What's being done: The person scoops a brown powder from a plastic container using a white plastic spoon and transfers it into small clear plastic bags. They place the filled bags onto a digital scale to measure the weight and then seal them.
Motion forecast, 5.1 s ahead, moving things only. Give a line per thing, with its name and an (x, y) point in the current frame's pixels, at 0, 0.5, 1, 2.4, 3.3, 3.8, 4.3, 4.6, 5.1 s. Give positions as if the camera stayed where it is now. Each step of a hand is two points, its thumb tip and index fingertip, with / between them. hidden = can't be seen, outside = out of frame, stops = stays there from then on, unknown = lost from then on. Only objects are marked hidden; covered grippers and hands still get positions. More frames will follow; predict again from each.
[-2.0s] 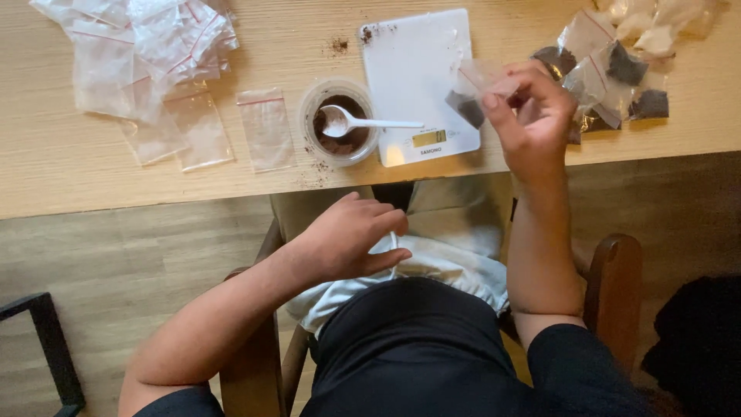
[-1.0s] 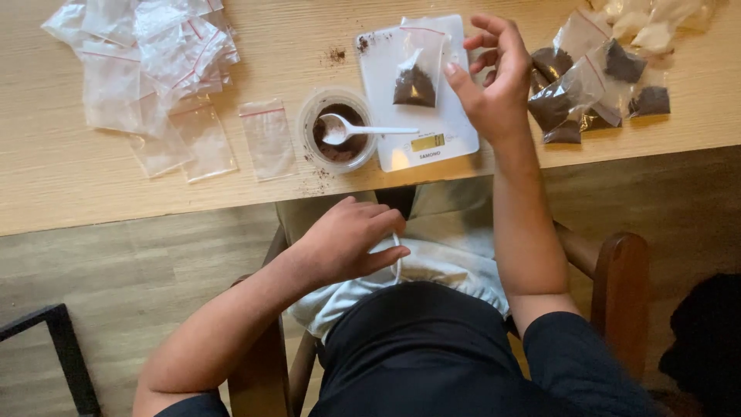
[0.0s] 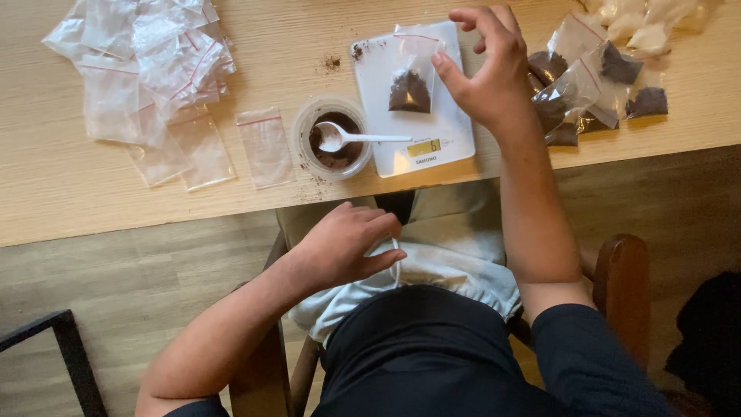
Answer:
small zip bag of brown powder: (412, 72) (412, 72) (408, 85) (416, 233) (396, 222) (397, 219) (394, 224) (394, 227) (395, 231)
left hand: (401, 255)/(391, 241) (401, 253)/(391, 239) (404, 255)/(394, 236) (414, 242)/(411, 228) (399, 229)/(398, 231) (394, 223)/(399, 224) (396, 223)/(401, 226) (396, 227)/(399, 233) (387, 224)/(402, 231)
right hand: (439, 55)/(450, 18) (425, 50)/(438, 21) (430, 49)/(440, 43) (427, 228)/(432, 231) (410, 229)/(414, 227) (412, 224)/(419, 219) (407, 227)/(414, 225) stops

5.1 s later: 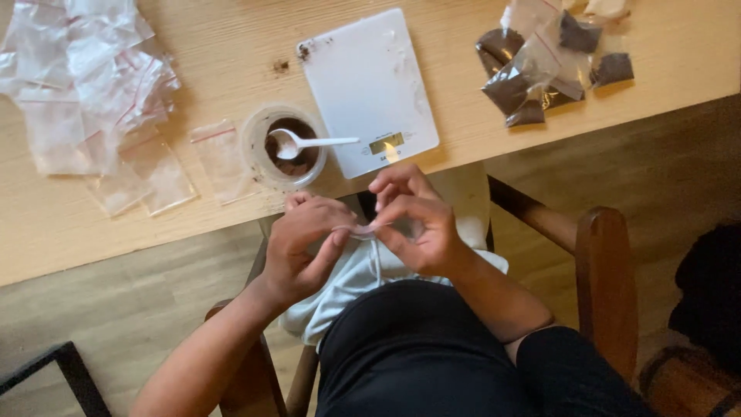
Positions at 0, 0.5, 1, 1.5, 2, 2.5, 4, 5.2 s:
small zip bag of brown powder: (361, 234) (350, 231) (365, 229) (662, 47) (607, 59) stops
left hand: (344, 231)/(363, 236) (357, 232)/(365, 232) (372, 254)/(359, 217) (349, 255)/(346, 252) (300, 244)/(315, 228) (224, 151)/(175, 142) (231, 148)/(176, 114) (245, 143)/(183, 125)
right hand: (370, 230)/(371, 229) (366, 226)/(368, 227) (387, 227)/(390, 226) (737, 17)/(729, 41) (652, 64)/(670, 46) (636, 86)/(639, 87) (634, 87)/(656, 70) (539, 106)/(542, 92)

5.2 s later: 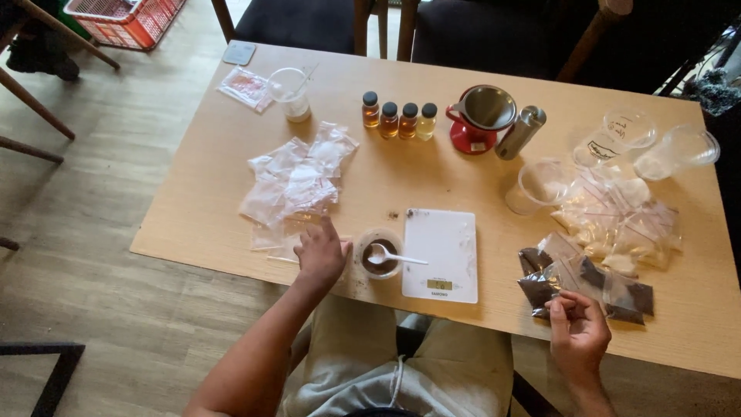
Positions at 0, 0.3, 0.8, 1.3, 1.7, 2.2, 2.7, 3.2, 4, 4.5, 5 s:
empty clear zip bag: (340, 249) (340, 247) (329, 224) (349, 249) (358, 289) (372, 290) (367, 275) (366, 287) (373, 297) stops
left hand: (351, 242)/(325, 218) (352, 242)/(325, 209) (333, 217)/(312, 185) (356, 233)/(327, 191) (376, 278)/(355, 214) (383, 286)/(374, 235) (395, 292)/(378, 244) (388, 305)/(375, 274) (396, 329)/(380, 284) stops
right hand: (557, 302)/(562, 295) (557, 303)/(560, 296) (555, 303)/(558, 299) (511, 288)/(514, 284) (388, 275)/(386, 264) (400, 281)/(393, 285) (372, 281)/(377, 288) (367, 284)/(372, 289) (376, 290)/(379, 286) stops

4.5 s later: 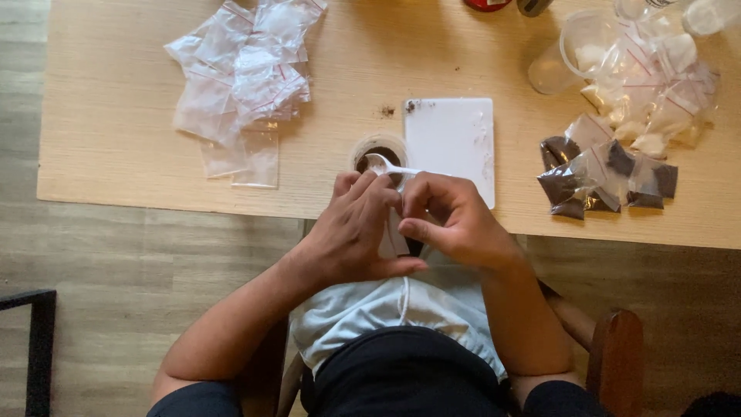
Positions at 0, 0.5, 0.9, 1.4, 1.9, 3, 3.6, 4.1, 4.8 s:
empty clear zip bag: (395, 232) (394, 230) (395, 231) (394, 229) (394, 224) (385, 218) (381, 194) (388, 195) (387, 217)
left hand: (425, 267)/(396, 213) (424, 262)/(398, 214) (424, 265)/(397, 214) (419, 251)/(400, 213) (419, 258)/(393, 207) (403, 212)/(393, 198) (403, 219)/(383, 222) (391, 202)/(376, 213) (408, 227)/(392, 202)
right hand: (398, 223)/(398, 217) (399, 227)/(401, 221) (400, 226)/(404, 223) (396, 235)/(402, 229) (404, 228)/(405, 217) (396, 220)/(404, 214) (396, 215)/(411, 226) (417, 204)/(420, 212) (402, 213)/(417, 215)

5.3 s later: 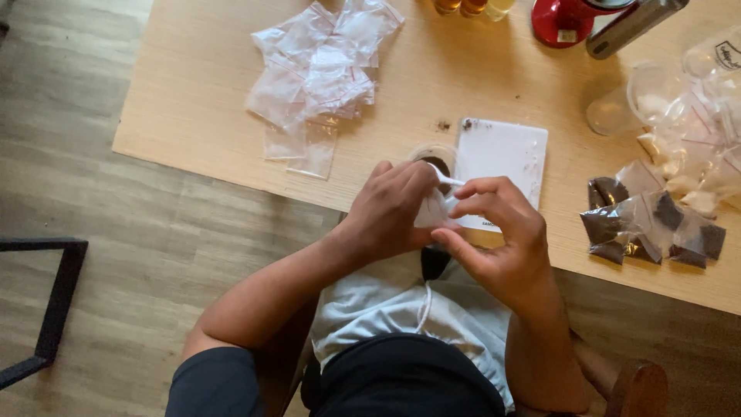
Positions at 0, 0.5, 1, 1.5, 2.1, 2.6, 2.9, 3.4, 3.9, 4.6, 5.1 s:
empty clear zip bag: (433, 211) (435, 209) (432, 206) (399, 197) (388, 178) (412, 187) (415, 187) (417, 190) (413, 195) (415, 204) (415, 209)
white plastic spoon: (449, 181) (449, 181) (449, 181) (449, 181) (447, 171) (448, 179) (447, 181) (458, 186) (454, 191) (439, 190) (436, 192)
left hand: (440, 230)/(435, 189) (447, 229)/(435, 192) (434, 217)/(435, 188) (426, 215)/(403, 186) (411, 181)/(389, 163) (440, 218)/(407, 168) (442, 208)/(411, 167) (449, 216)/(419, 170) (443, 214)/(412, 173) (446, 213)/(412, 182) (447, 219)/(414, 188)
right hand: (439, 227)/(450, 215) (436, 225)/(448, 212) (433, 222)/(436, 217) (469, 216)/(499, 174) (450, 167)/(450, 163) (457, 195)/(447, 196) (454, 196)/(444, 196) (459, 199)/(453, 192) (458, 203)/(452, 200) (447, 212)/(437, 210) (445, 212)/(437, 208)

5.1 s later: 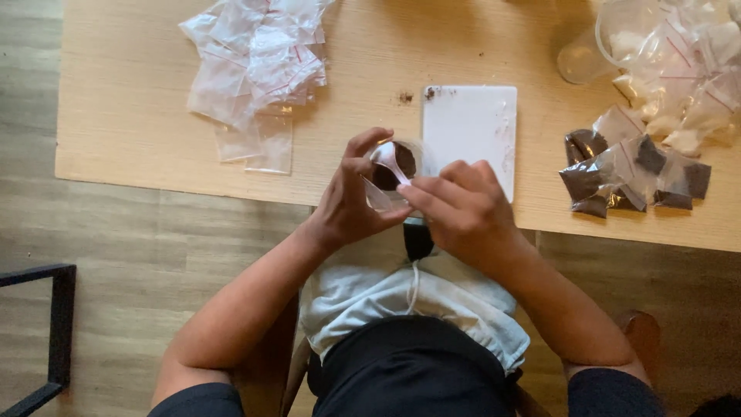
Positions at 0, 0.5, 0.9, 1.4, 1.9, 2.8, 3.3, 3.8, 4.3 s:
empty clear zip bag: (381, 196) (381, 195) (381, 198) (371, 188) (370, 184) (371, 179) (362, 173) (351, 172) (338, 171)
white plastic spoon: (401, 175) (409, 178) (401, 176) (420, 163) (420, 163) (429, 152) (429, 152) (419, 157) (419, 156)
left hand: (418, 201)/(376, 174) (419, 200)/(377, 172) (419, 197)/(376, 176) (415, 199)/(368, 164) (414, 199)/(369, 158) (413, 204)/(371, 155) (402, 194)/(358, 155) (386, 187)/(357, 163) (369, 167)/(346, 162)
right hand: (413, 196)/(403, 192) (413, 193)/(408, 185) (406, 195)/(401, 190) (431, 174)/(421, 168) (431, 159)/(423, 163) (455, 131)/(439, 143) (459, 127)/(441, 142) (440, 140)/(428, 151) (442, 135)/(426, 151)

